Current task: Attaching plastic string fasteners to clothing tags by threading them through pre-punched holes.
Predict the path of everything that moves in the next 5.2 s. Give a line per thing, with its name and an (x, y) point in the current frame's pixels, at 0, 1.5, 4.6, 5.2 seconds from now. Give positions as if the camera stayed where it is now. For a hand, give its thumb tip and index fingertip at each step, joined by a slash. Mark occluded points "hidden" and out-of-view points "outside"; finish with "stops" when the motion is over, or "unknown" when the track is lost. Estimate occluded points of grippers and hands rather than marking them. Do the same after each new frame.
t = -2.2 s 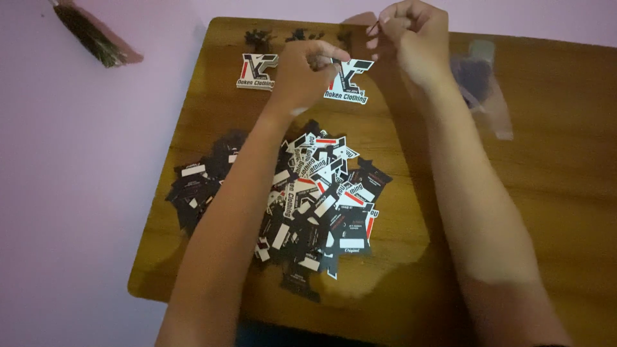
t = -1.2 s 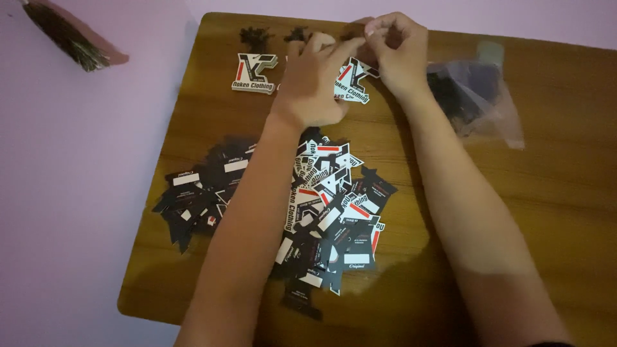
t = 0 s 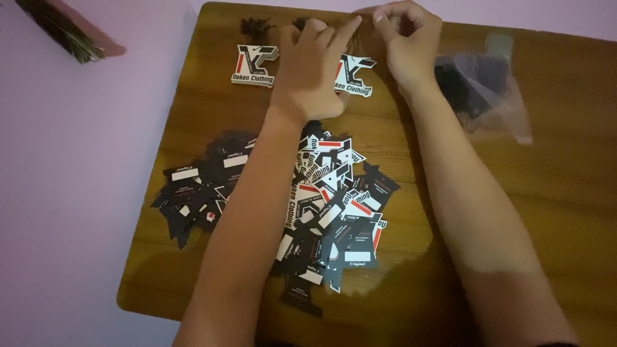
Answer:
black-backed die-cut clothing tag: hidden hidden (337, 238) (438, 180)
left hand: (346, 94)/(354, 19) (345, 96)/(352, 11) (325, 127)/(356, 121) (397, 247)/(408, 168)
right hand: (376, 12)/(375, 16) (380, 24)/(378, 23) (331, 237)/(339, 215) (439, 177)/(453, 170)

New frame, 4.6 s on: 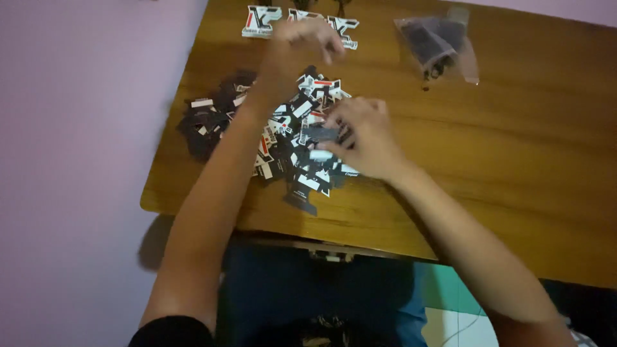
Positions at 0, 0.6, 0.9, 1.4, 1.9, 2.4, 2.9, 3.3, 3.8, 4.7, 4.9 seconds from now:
black-backed die-cut clothing tag: (326, 136) (404, 97) (410, 108) (404, 117) (401, 118) (399, 122) (404, 126) (407, 127) (399, 131) stops
black-backed die-cut clothing tag: hidden (404, 158) (405, 160) (369, 152) (357, 148) (355, 144) (356, 146) hidden hidden (356, 149) (356, 149)
thin black string fastener: hidden hidden hidden hidden hidden hidden hidden hidden (443, 84) (393, 114) (392, 112)
left hand: (318, 33)/(341, 38) (374, 156)/(382, 89) (391, 180)/(406, 150) (362, 175)/(365, 149) (346, 160)/(348, 145) (369, 161)/(361, 144) (370, 164)/(374, 142) (387, 173)/(396, 138) (392, 153)/(401, 123) (379, 118)/(380, 119) (371, 119)/(369, 117)
right hand: (321, 149)/(328, 128) (407, 103)/(417, 97) (411, 103)/(415, 87) (409, 113)/(409, 103) (404, 115)/(404, 104) (399, 121)/(397, 112) (427, 96)/(423, 86) (425, 94)/(421, 80) (444, 83)/(443, 83) (401, 110)/(402, 110) (409, 105)/(411, 105)

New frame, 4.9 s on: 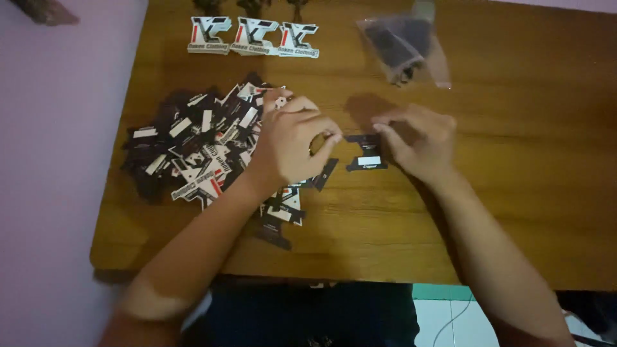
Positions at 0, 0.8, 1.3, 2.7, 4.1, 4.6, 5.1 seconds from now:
thin black string fastener: (359, 131) (369, 118) (372, 119) (371, 121) (373, 127) (364, 145) (393, 117)
left hand: (336, 140)/(334, 138) (322, 127)/(322, 126) (321, 120)/(321, 127) (322, 128)/(322, 129) (335, 124)/(330, 134) (363, 133)/(352, 147) (365, 171)/(360, 132)
right hand: (376, 123)/(378, 123) (416, 106)/(416, 106) (420, 109)/(423, 110) (420, 114)/(422, 113) (415, 123)/(407, 114) (362, 152)/(363, 148) (393, 118)/(390, 119)

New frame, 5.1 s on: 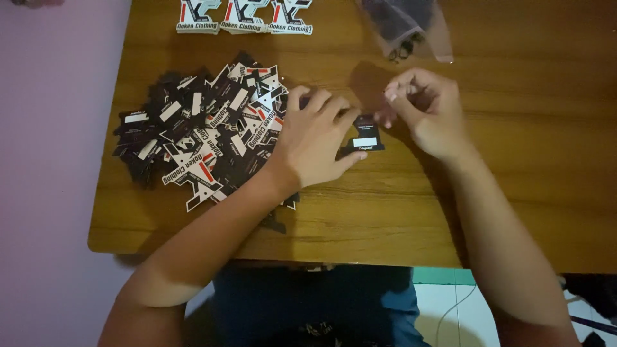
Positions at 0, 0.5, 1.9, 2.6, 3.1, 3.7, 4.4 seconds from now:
black-backed die-cut clothing tag: (365, 135) (364, 131) (353, 117) (353, 121) (353, 126) stops
thin black string fastener: (388, 94) (384, 92) (357, 114) (357, 112) (355, 115) stops
left hand: (361, 153)/(354, 112) (355, 149)/(355, 108) (347, 131)/(351, 110) (338, 122)/(355, 108) (345, 117)/(358, 109) stops
right hand: (388, 95)/(384, 97) (383, 94)/(382, 91) (362, 113)/(360, 116) (363, 113)/(361, 116) (360, 115)/(357, 116) stops

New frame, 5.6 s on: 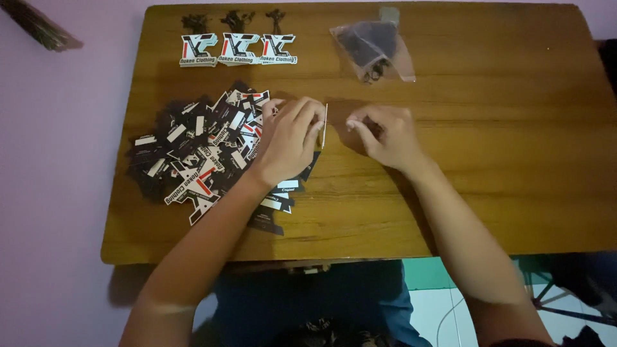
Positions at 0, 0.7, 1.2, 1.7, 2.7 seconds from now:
thin black string fastener: (336, 123) (341, 118) (346, 115) stops
left hand: (318, 123)/(321, 123) (312, 120)/(314, 119) (309, 119)/(313, 118) (306, 115)/(311, 114) (304, 111)/(308, 113)
right hand: (350, 121)/(350, 123) (364, 115)/(368, 116) (382, 113)/(380, 110) (393, 114)/(391, 109) (393, 114)/(394, 110)

